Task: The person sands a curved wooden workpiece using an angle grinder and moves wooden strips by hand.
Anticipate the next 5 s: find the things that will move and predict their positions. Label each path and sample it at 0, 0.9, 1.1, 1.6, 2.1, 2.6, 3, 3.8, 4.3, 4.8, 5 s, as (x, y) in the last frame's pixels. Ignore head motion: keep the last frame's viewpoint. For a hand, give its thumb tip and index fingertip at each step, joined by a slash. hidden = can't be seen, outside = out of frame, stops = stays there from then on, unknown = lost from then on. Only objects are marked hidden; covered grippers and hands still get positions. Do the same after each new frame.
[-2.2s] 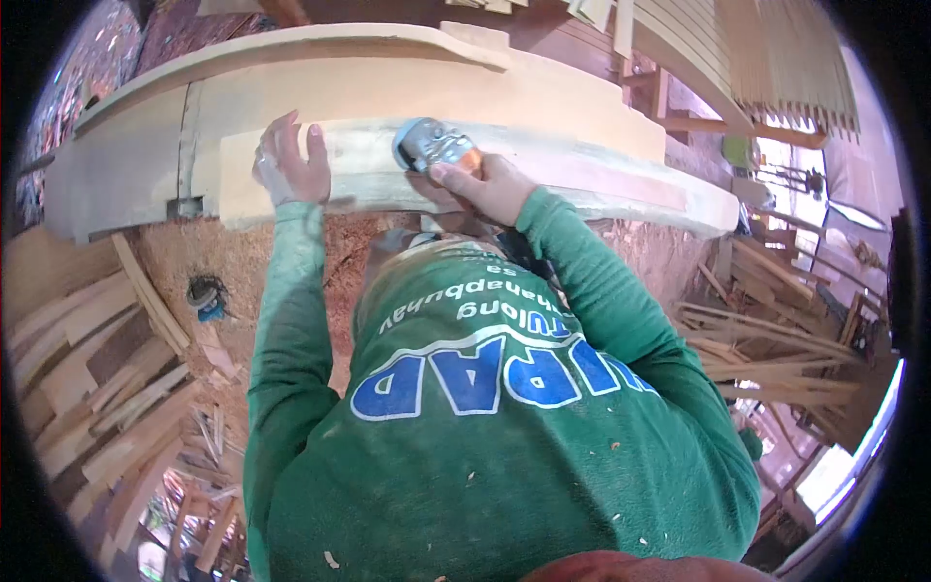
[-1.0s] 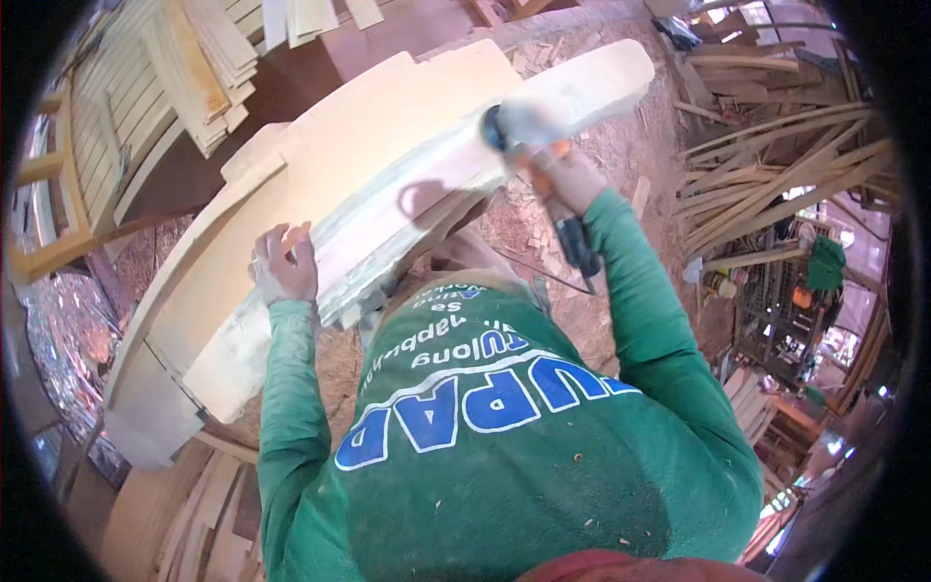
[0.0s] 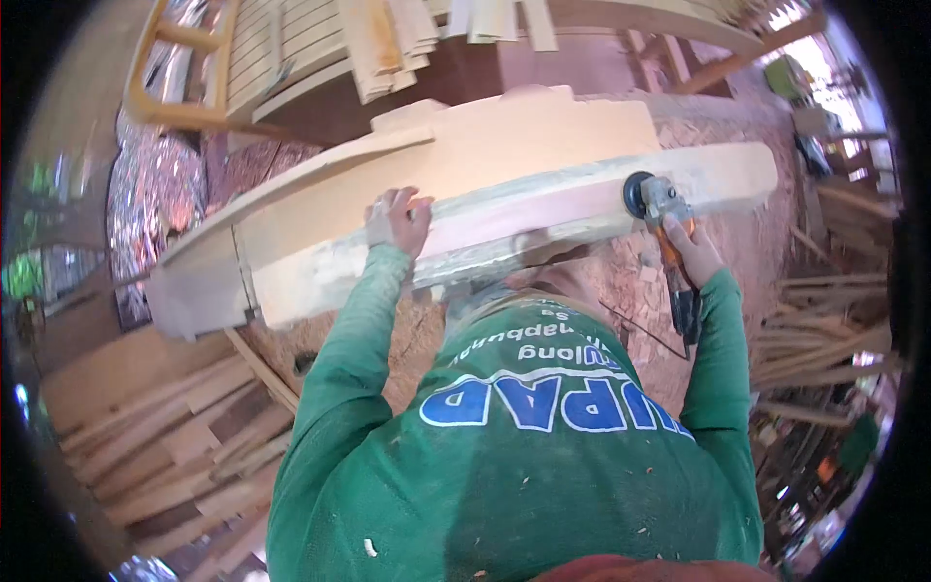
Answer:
orange and silver angle grinder: (672, 239) (484, 249) (460, 239) (555, 244) (637, 215) (707, 217) (638, 228) (421, 267) (391, 278) (621, 253) (681, 240)
left hand: (424, 204)/(415, 193) (340, 317)/(314, 302) (338, 334)/(313, 321) (397, 319)/(377, 305) (439, 250)/(399, 240) (453, 236)/(401, 233) (451, 244)/(406, 231) (328, 289)/(298, 281) (339, 277)/(311, 259) (478, 278)/(462, 239) (511, 271)/(500, 231)
right hand: (667, 222)/(663, 226) (464, 241)/(483, 253) (434, 239)/(466, 240) (528, 236)/(532, 242) (617, 212)/(630, 220) (698, 205)/(697, 211) (617, 225)/(629, 231) (395, 287)/(440, 269) (362, 301)/(404, 285) (602, 239)/(610, 246) (672, 220)/(677, 234)

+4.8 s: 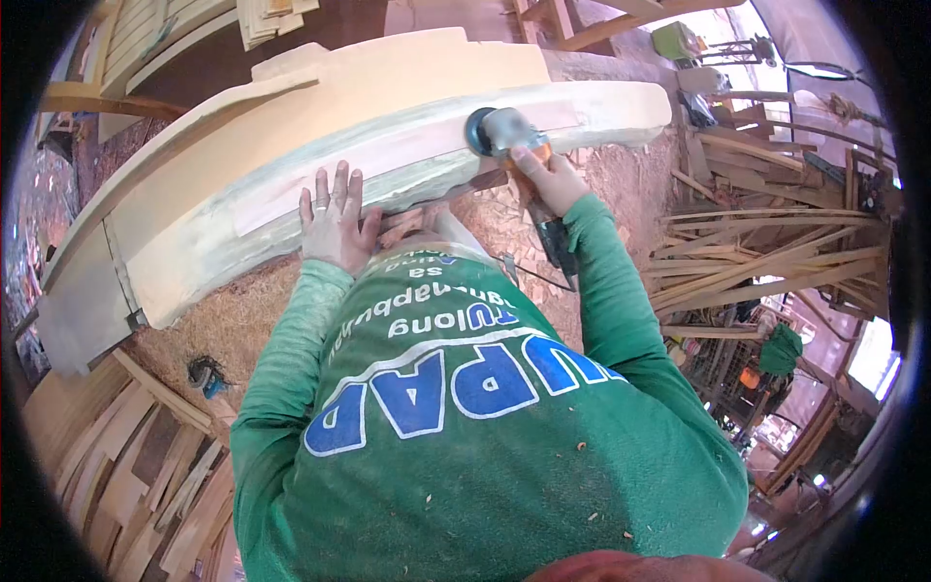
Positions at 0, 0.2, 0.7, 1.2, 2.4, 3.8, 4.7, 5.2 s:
orange and silver angle grinder: (529, 166) (582, 159) (545, 134) (331, 186) (464, 152) (607, 153) (323, 196) (268, 216)
left hand: (375, 212)/(354, 171) (409, 201)/(395, 160) (322, 209)/(303, 179) (200, 283)/(178, 275) (304, 174)/(290, 174) (294, 151)/(286, 167) (184, 259)/(171, 246) (184, 228)/(183, 220)
right hand: (512, 149)/(514, 164) (576, 137)/(575, 156) (533, 118)/(542, 135) (304, 207)/(350, 189) (434, 143)/(462, 155) (607, 130)/(593, 146) (296, 216)/(321, 199) (244, 247)/(278, 221)

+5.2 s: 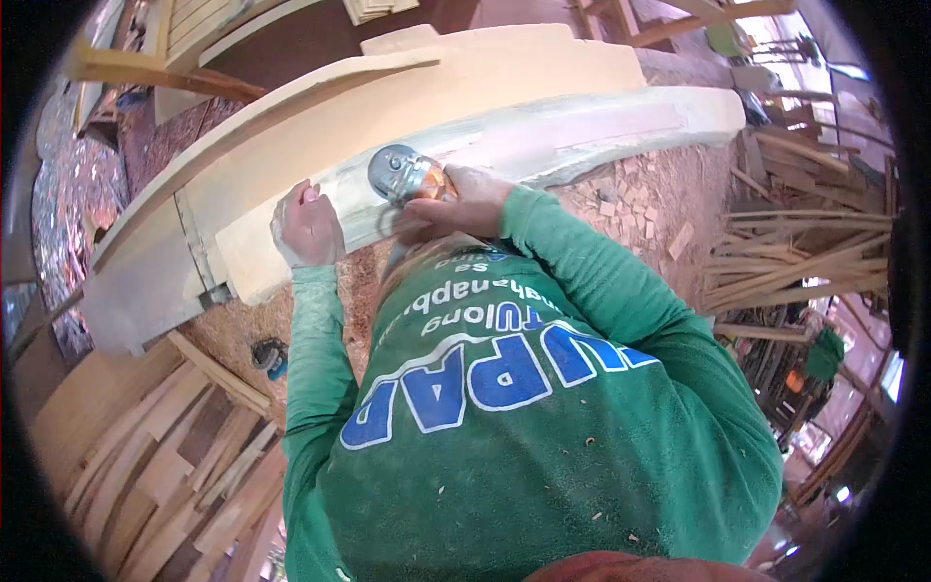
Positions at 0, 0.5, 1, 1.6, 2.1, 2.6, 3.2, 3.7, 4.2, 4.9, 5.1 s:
orange and silver angle grinder: (432, 185) (617, 150) (693, 151) (692, 153) (678, 161) (540, 188) (432, 177) (624, 148) (710, 146) (687, 161) (674, 156)
left hand: (313, 193)/(309, 185) (485, 157)/(469, 142) (506, 130)/(487, 136) (485, 119)/(462, 108) (495, 125)/(475, 99) (338, 140)/(315, 118) (308, 167)/(284, 150) (513, 173)/(508, 145) (571, 155)/(562, 128) (564, 144)/(551, 119) (468, 155)/(445, 136)
right hand: (413, 213)/(434, 192) (608, 149)/(603, 150) (692, 138)/(679, 145) (696, 146)/(686, 155) (675, 149)/(654, 154) (518, 195)/(521, 191) (410, 204)/(428, 193) (618, 142)/(612, 154) (711, 133)/(696, 140) (693, 153)/(680, 159) (672, 151)/(660, 152)

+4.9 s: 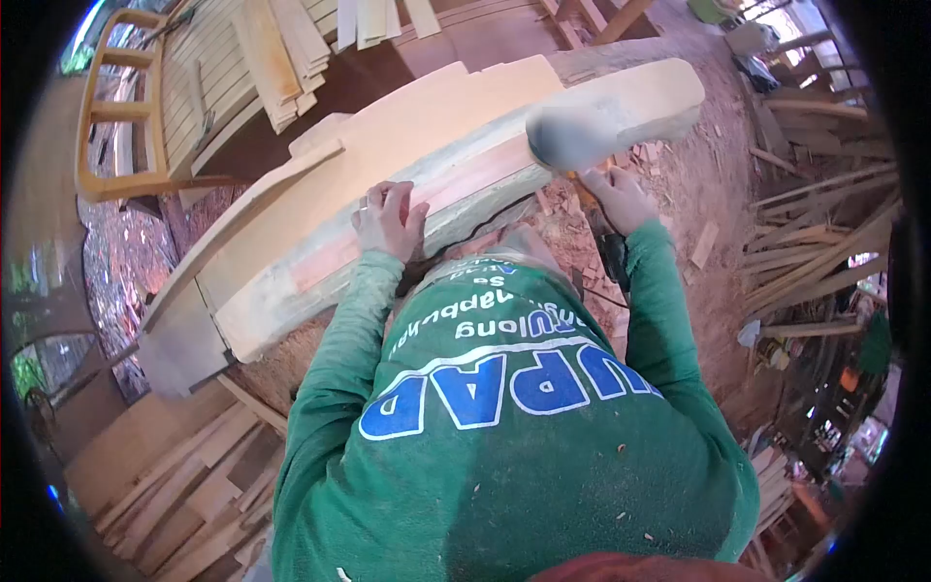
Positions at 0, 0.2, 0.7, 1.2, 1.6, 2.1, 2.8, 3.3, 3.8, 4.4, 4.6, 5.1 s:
orange and silver angle grinder: (588, 178) (546, 183) (396, 237) (314, 282) (310, 286) (310, 280) (448, 226) (552, 177) (623, 150) (479, 218) (398, 251) (313, 289)
left hand: (422, 210)/(407, 189) (350, 241)/(328, 230) (259, 279)/(249, 279) (245, 295)/(239, 290) (245, 296)/(240, 292) (245, 295)/(242, 291) (312, 253)/(305, 241) (353, 232)/(331, 211) (352, 230)/(331, 210) (346, 242)/(329, 216) (338, 296)/(322, 267) (270, 316)/(252, 304)
right hand: (582, 168)/(588, 176) (524, 183)/(542, 181) (370, 254)/(402, 240) (295, 301)/(324, 278) (297, 305)/(321, 279) (291, 299)/(324, 277) (415, 227)/(463, 214) (525, 168)/(541, 180) (607, 128)/(606, 146) (449, 211)/(481, 218) (367, 255)/(411, 249) (291, 311)/(329, 290)

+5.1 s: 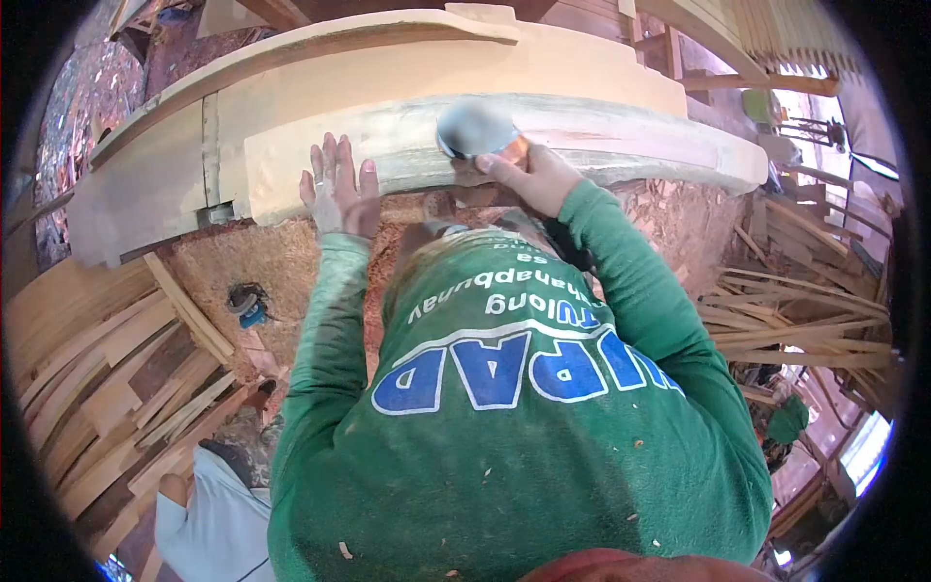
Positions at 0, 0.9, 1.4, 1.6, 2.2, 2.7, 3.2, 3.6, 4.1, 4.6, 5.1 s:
orange and silver angle grinder: (508, 154) (701, 197) (736, 192) (738, 183) (671, 170) (566, 154) (499, 142) (588, 139) (696, 173) (733, 187) (699, 196)
left hand: (368, 165)/(341, 139) (537, 114)/(525, 80) (538, 112)/(526, 83) (542, 112)/(528, 83) (539, 112)/(522, 88) (395, 86)/(378, 69) (357, 101)/(343, 85) (482, 118)/(476, 102) (573, 128)/(555, 118) (582, 119)/(564, 112) (575, 153)/(578, 140)
right hand: (481, 165)/(500, 166) (702, 178)/(687, 194) (739, 178)/(721, 190) (740, 171)/(724, 181) (664, 167)/(657, 173) (545, 165)/(555, 163) (470, 158)/(497, 156) (565, 139)/(573, 148) (694, 160)/(683, 173) (738, 171)/(719, 184) (700, 178)/(684, 192)

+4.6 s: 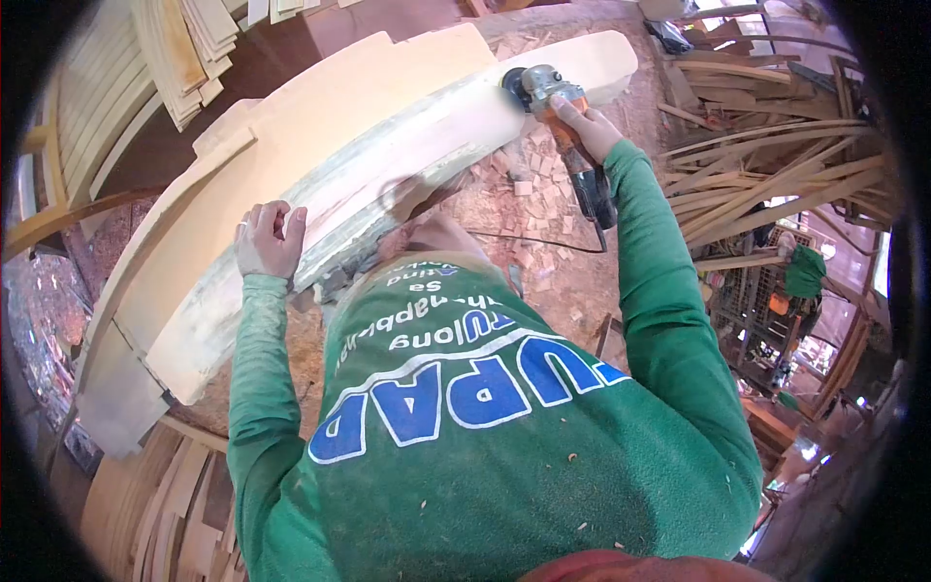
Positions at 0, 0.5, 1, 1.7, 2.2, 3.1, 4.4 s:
orange and silver angle grinder: (566, 119) (505, 174) (357, 255) (234, 323) (316, 284) (570, 132) (252, 293)
left hand: (303, 211)/(286, 217) (317, 248)/(313, 233) (241, 321)/(231, 303) (204, 349)/(197, 337) (254, 305)/(236, 283) (344, 206)/(317, 178) (201, 327)/(183, 316)
right hand: (553, 101)/(551, 122) (482, 161)/(494, 172) (324, 267)/(364, 250) (217, 358)/(252, 324) (290, 317)/(323, 284) (560, 117)/(554, 134) (233, 325)/(255, 296)

